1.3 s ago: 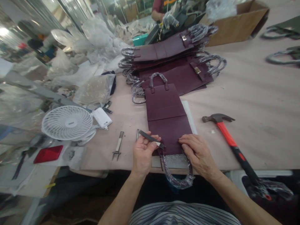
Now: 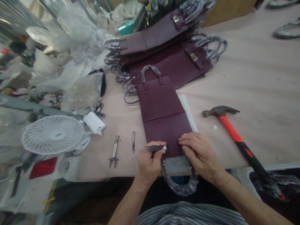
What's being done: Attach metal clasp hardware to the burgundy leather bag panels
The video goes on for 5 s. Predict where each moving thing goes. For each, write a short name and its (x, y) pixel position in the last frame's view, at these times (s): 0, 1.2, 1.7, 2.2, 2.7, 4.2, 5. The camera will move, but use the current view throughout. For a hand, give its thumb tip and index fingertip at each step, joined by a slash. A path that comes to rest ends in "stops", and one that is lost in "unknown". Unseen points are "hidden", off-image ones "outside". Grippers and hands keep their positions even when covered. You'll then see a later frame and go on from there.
red and black claw hammer: (236, 136) (234, 135) (288, 153) (214, 165) (229, 135) (230, 140) (230, 140)
flat dark metal chisel: (156, 149) (166, 146) (168, 144) (167, 144) (167, 146) (163, 146) (167, 149)
left hand: (162, 148)/(160, 146) (168, 149)/(171, 147) (169, 149)/(171, 148) (169, 149)/(172, 146) (169, 150)/(172, 146) (167, 147)/(171, 145) (171, 149)/(174, 146)
right hand: (184, 146)/(179, 145) (235, 139)/(242, 144) (283, 194)/(276, 190) (236, 194)/(247, 196) (227, 137)/(228, 139) (183, 148)/(180, 138) (183, 148)/(180, 138)

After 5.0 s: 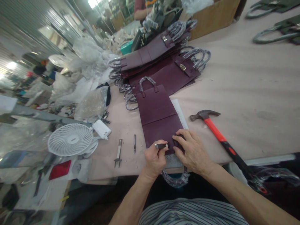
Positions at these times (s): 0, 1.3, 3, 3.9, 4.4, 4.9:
flat dark metal chisel: (161, 146) (161, 145) (166, 143) (124, 139) (124, 142) (125, 146)
thin round hole punch: (135, 143) (135, 143) (135, 143) (135, 143) (133, 137) (158, 144)
left hand: (164, 146)/(167, 144) (164, 146)/(167, 144) (167, 146)/(169, 144) (126, 144)/(126, 142) (135, 140)/(133, 142) (156, 140)/(157, 140)
right hand: (176, 146)/(172, 137) (195, 139)/(192, 130) unknown

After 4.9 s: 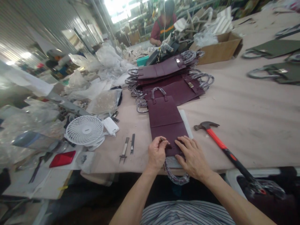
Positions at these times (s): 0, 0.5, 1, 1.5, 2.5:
left hand: (166, 140)/(166, 141) (166, 140)/(167, 142) (167, 142)/(170, 143) (173, 144)/(175, 146) (172, 144)/(176, 146)
right hand: (178, 154)/(175, 141) (178, 154)/(175, 141) (178, 154)/(175, 142) (223, 147)/(224, 147) unknown

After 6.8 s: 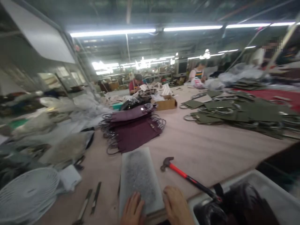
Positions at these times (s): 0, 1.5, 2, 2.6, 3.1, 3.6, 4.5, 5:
thin round hole punch: (119, 186) (119, 186) (119, 186) (119, 186) (119, 186) (119, 186) (119, 186) (114, 179)
burgundy leather bag panel with metal clasp: (137, 134) hidden hidden (127, 164) (132, 165) (133, 168) (134, 165) (134, 165)
right hand: (165, 198)/(160, 194) (152, 176)/(153, 169) unknown

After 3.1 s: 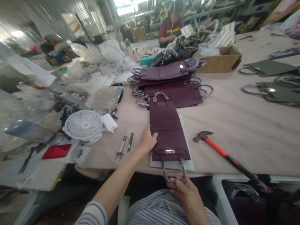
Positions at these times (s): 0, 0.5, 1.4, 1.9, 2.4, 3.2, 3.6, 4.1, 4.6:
thin round hole punch: (151, 141) (151, 141) (151, 141) (147, 136) (144, 142) stops
two-pronged metal punch: (122, 147) (122, 147) (122, 147) (122, 147) (123, 144) (124, 140) (122, 142) (136, 149) (133, 152)
left hand: (156, 134)/(151, 126) (157, 136)/(151, 129) (140, 144)/(140, 146) (146, 140)/(146, 139) (131, 138)/(129, 139) (126, 143)/(123, 143) (124, 143)/(123, 144) (138, 151)/(137, 149) (139, 152)/(139, 149)
right hand: (176, 178)/(178, 179) (177, 190)/(174, 183) (173, 151)/(174, 144) stops

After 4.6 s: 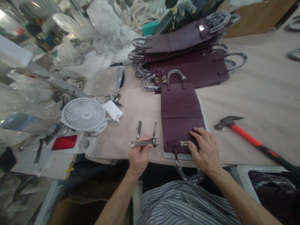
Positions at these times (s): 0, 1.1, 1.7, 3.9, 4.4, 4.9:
two-pronged metal punch: (144, 143) (159, 148) (160, 147) (170, 145) (172, 143) (159, 141)
left hand: (151, 144)/(151, 140) (164, 149)/(165, 145) (165, 148)/(166, 144) (171, 146)/(175, 145) (172, 147)/(176, 142) (168, 144)/(168, 142)

